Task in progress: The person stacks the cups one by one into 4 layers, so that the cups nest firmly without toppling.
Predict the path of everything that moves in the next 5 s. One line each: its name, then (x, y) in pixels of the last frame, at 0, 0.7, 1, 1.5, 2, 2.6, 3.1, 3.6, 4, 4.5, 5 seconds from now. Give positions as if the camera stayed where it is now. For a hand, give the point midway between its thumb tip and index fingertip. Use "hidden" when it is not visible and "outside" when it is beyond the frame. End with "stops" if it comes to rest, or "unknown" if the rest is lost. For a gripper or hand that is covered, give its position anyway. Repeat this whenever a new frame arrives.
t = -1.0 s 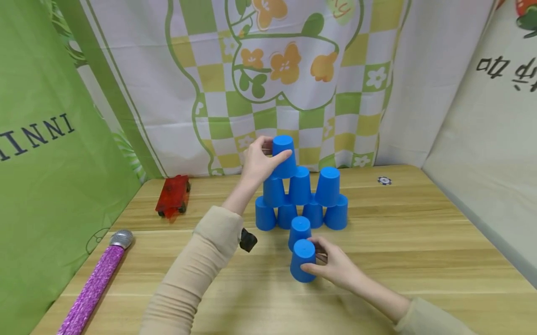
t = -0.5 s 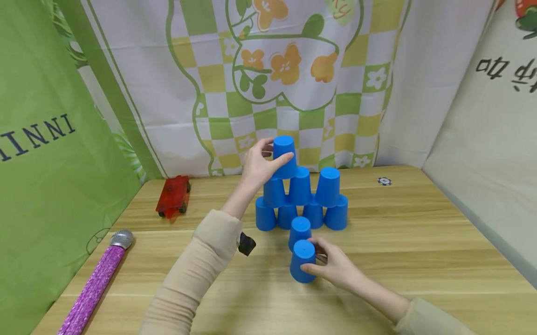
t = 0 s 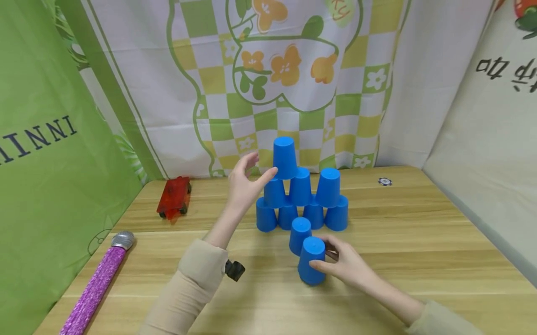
blue plastic cup: (312, 261) (344, 220) (356, 192) (352, 162) (326, 151) (315, 156) stops
blue plastic cup: (300, 234) (300, 234) (300, 234) (300, 234) (300, 234) (301, 236) (301, 236) (301, 237) (299, 239) (288, 234) (272, 206)
left hand: (271, 160) (274, 199) (282, 207) (290, 217) (298, 224) (303, 226) (305, 227) (305, 228) (304, 230) (293, 223) (277, 196)
right hand: (314, 248) (348, 208) (361, 182) (356, 152) (330, 141) (319, 147) (318, 148) unknown

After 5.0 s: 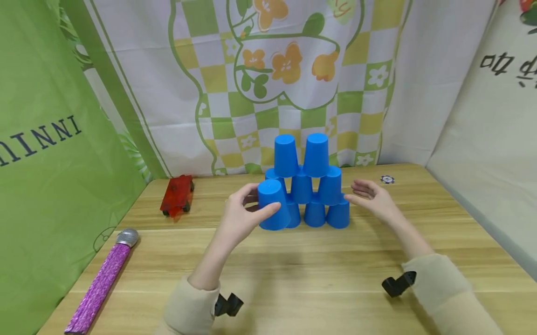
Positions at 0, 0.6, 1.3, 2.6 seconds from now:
blue plastic cup: (273, 205) (268, 161) (286, 127) (301, 119)
left hand: (278, 194) (272, 152) (289, 118) (305, 111)
right hand: (354, 187) (345, 200) unknown

